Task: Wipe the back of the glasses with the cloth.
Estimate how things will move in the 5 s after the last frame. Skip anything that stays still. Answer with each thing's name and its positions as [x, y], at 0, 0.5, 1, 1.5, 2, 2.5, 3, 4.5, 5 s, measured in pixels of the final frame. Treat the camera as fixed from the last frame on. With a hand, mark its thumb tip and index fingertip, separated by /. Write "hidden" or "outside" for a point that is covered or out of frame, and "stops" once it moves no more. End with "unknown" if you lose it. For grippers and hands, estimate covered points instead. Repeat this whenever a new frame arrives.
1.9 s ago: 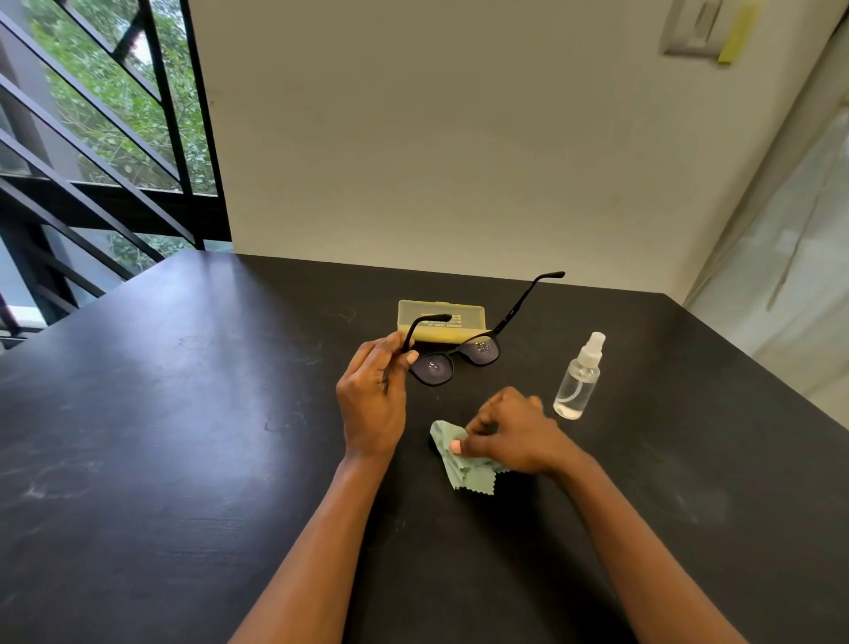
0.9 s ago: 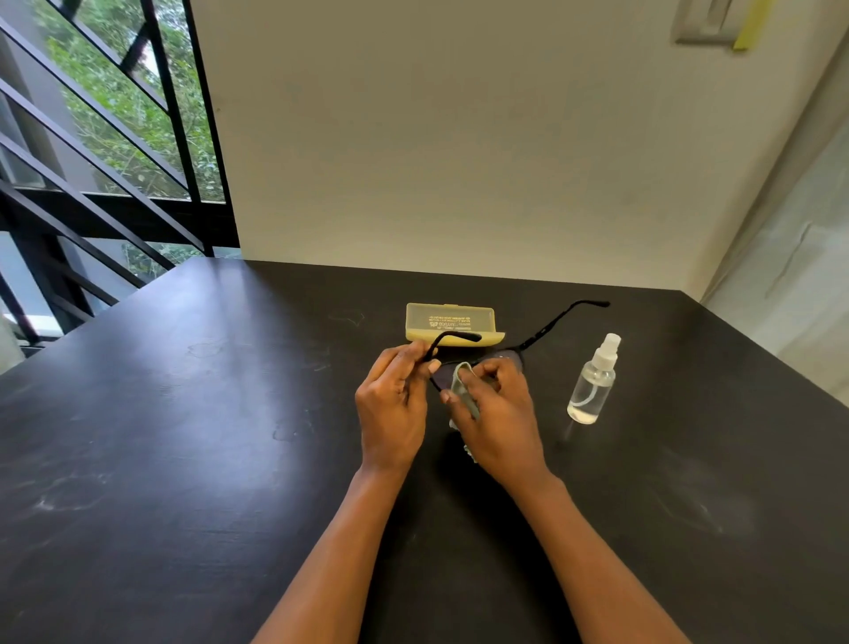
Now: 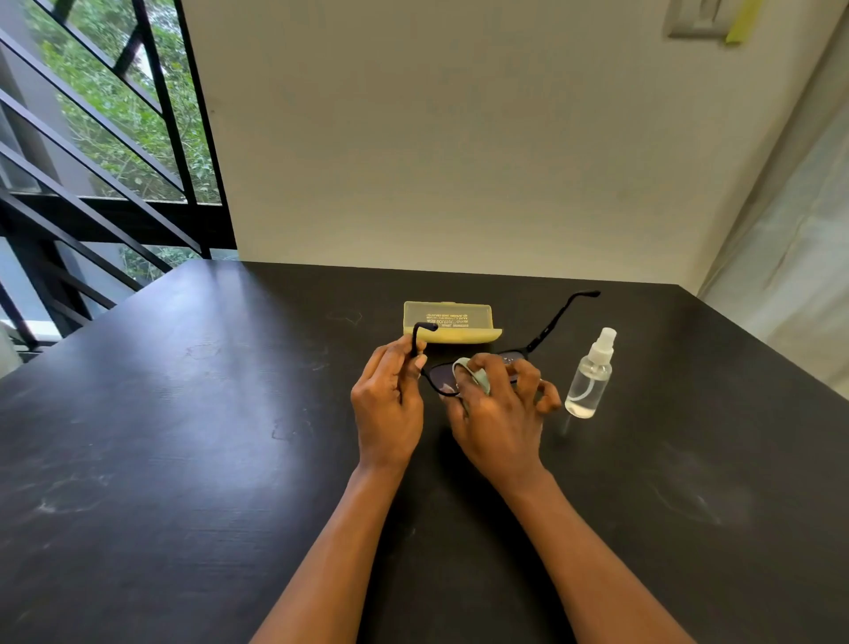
pale green cleaning cloth: [471, 376] [454, 386] [463, 372] [468, 384] [464, 372] [471, 377] [458, 376] [518, 390] [502, 359]
right hand: [455, 396]/[463, 373] [456, 395]/[460, 387] [455, 393]/[449, 369] [469, 391]/[474, 384] [458, 393]/[447, 369] [468, 394]/[473, 377] [457, 391]/[450, 381] [519, 352]/[526, 349] [506, 382]/[503, 353]

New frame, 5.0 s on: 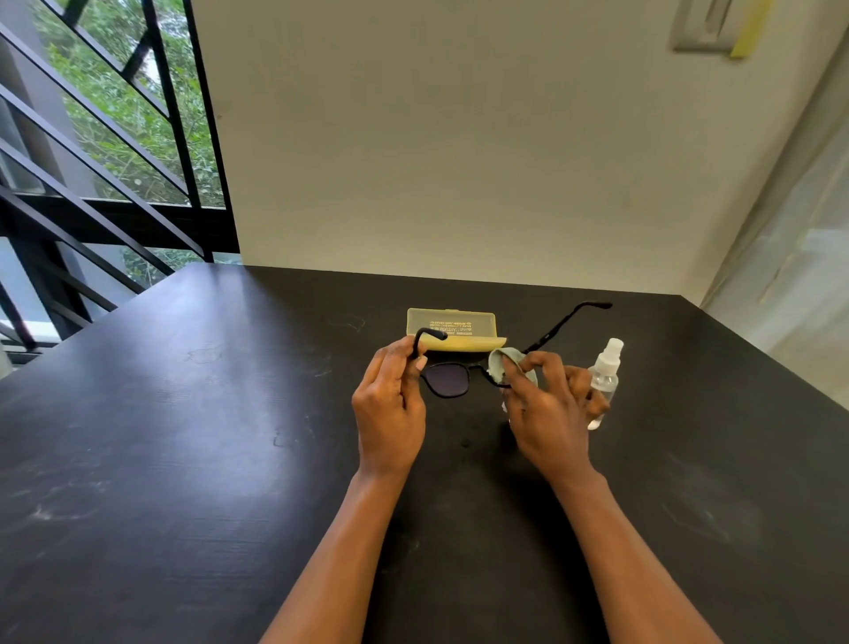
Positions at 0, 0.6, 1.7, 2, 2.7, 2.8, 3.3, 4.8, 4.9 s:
pale green cleaning cloth: [507, 368] [510, 367] [496, 391] [502, 383] [495, 386] [496, 386] [499, 389] [511, 393] [509, 391]
right hand: [511, 392]/[508, 362] [514, 389]/[513, 358] [513, 395]/[505, 384] [495, 406]/[508, 374] [494, 386]/[500, 360] [480, 390]/[499, 356] [501, 403]/[501, 372] [522, 398]/[515, 367] [514, 395]/[514, 362]

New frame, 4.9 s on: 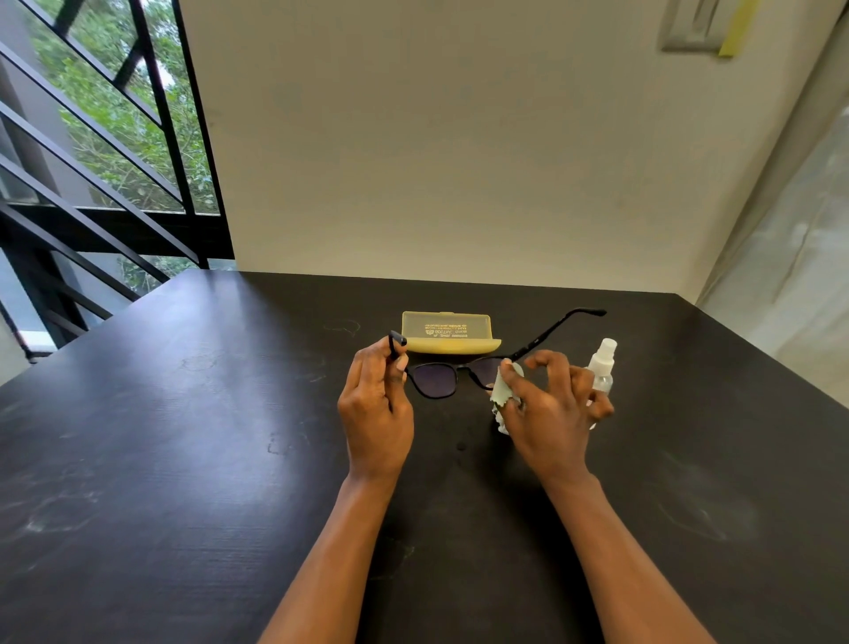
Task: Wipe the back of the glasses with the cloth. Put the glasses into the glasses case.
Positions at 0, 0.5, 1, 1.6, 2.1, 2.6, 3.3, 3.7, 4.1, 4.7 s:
black-framed glasses: [462, 369] [454, 376] [453, 372] [450, 365] [460, 389] [460, 407] [448, 413] [453, 400] [453, 395] [458, 390]
pale green cleaning cloth: [504, 393] [487, 404] [504, 409] [493, 444] [482, 461] stops
left hand: [396, 355]/[400, 343] [389, 354]/[392, 340] [389, 354]/[389, 338] [381, 352]/[379, 337] [389, 360]/[389, 342] [399, 386]/[396, 351] [396, 403]/[412, 373] [401, 394]/[402, 376] [397, 387]/[402, 377] [406, 375]/[408, 367]
right hand: [510, 398]/[509, 364] [500, 406]/[479, 379] [505, 396]/[505, 388] [514, 416]/[494, 396] [522, 366]/[527, 344] [518, 377]/[517, 362] [507, 377]/[497, 364] [514, 369]/[504, 352] [511, 369]/[505, 341] [501, 375]/[481, 361]

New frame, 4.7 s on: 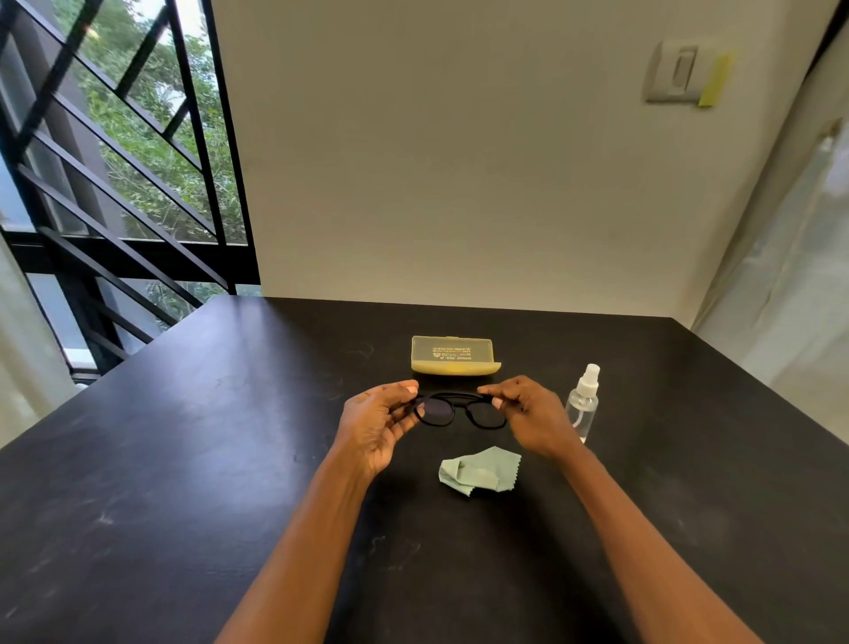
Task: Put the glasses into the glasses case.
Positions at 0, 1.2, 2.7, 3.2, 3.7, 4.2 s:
black-framed glasses: [459, 408] [467, 364] [455, 345] [455, 348] [455, 357] [459, 362]
left hand: [414, 394]/[416, 388] [420, 393]/[429, 397] [414, 340]/[410, 336] [417, 346]/[413, 339] [418, 356]/[412, 349] [425, 360]/[418, 354]
right hand: [497, 395]/[480, 382] [497, 354]/[492, 339] [491, 339]/[494, 331] [493, 348]/[498, 334] [492, 359]/[493, 343] [492, 364]/[494, 344]

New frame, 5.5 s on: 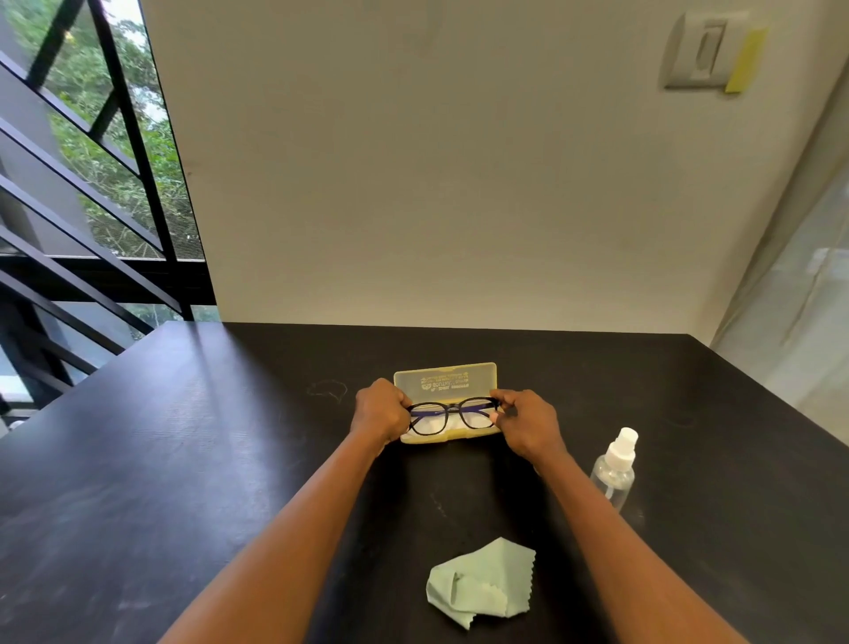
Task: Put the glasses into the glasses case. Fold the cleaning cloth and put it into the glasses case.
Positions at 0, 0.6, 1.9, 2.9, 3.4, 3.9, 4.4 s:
pale green cleaning cloth: [483, 582] [483, 582] [483, 582] [475, 582] [481, 529] [453, 496] [466, 458]
yellow glasses case: [448, 404] [451, 404] [453, 587] stops
left hand: [403, 421]/[408, 406] [414, 409]/[413, 408] [426, 407]/[426, 398] [476, 568]/[479, 555] [487, 461]/[480, 464] [480, 400]/[473, 388] [426, 394]/[424, 392]
right hand: [496, 413]/[494, 385] [493, 415]/[494, 391] [490, 421]/[487, 412] [484, 574]/[486, 575] [481, 451]/[487, 453] [470, 461]/[466, 419] [493, 423]/[499, 429]

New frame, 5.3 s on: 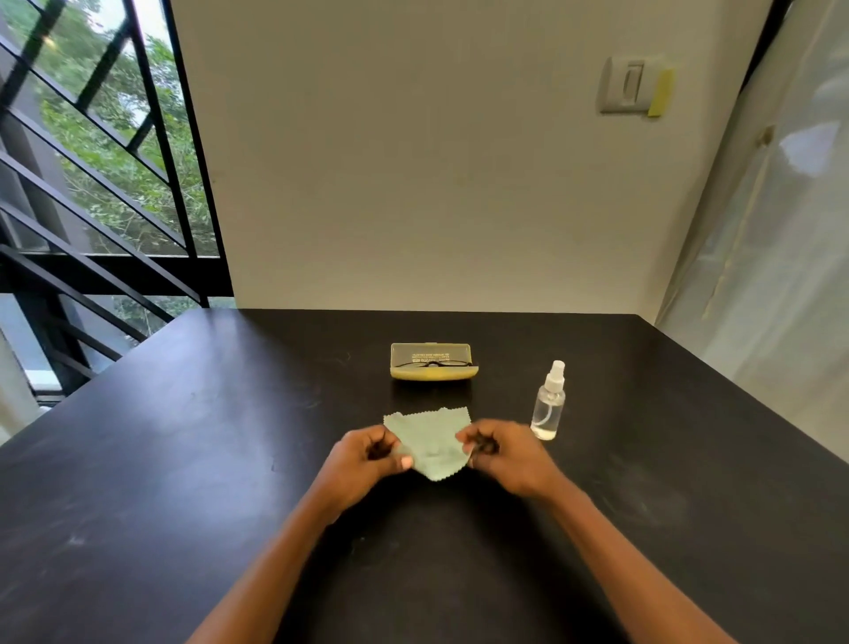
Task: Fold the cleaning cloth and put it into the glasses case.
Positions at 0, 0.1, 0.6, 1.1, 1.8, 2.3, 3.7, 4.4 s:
left hand: [412, 459]/[405, 457] [410, 464]/[405, 461] [398, 464]/[400, 458] [392, 437]/[391, 440] [389, 412]/[383, 413] [393, 426]/[386, 413] [403, 460]/[405, 450] [400, 453]/[405, 455]
right hand: [473, 462]/[455, 438] [475, 474]/[457, 449] [480, 466]/[470, 454] [475, 444]/[466, 439] [464, 411]/[465, 418] [470, 408]/[469, 409] [468, 453]/[458, 443] [465, 451]/[455, 445]

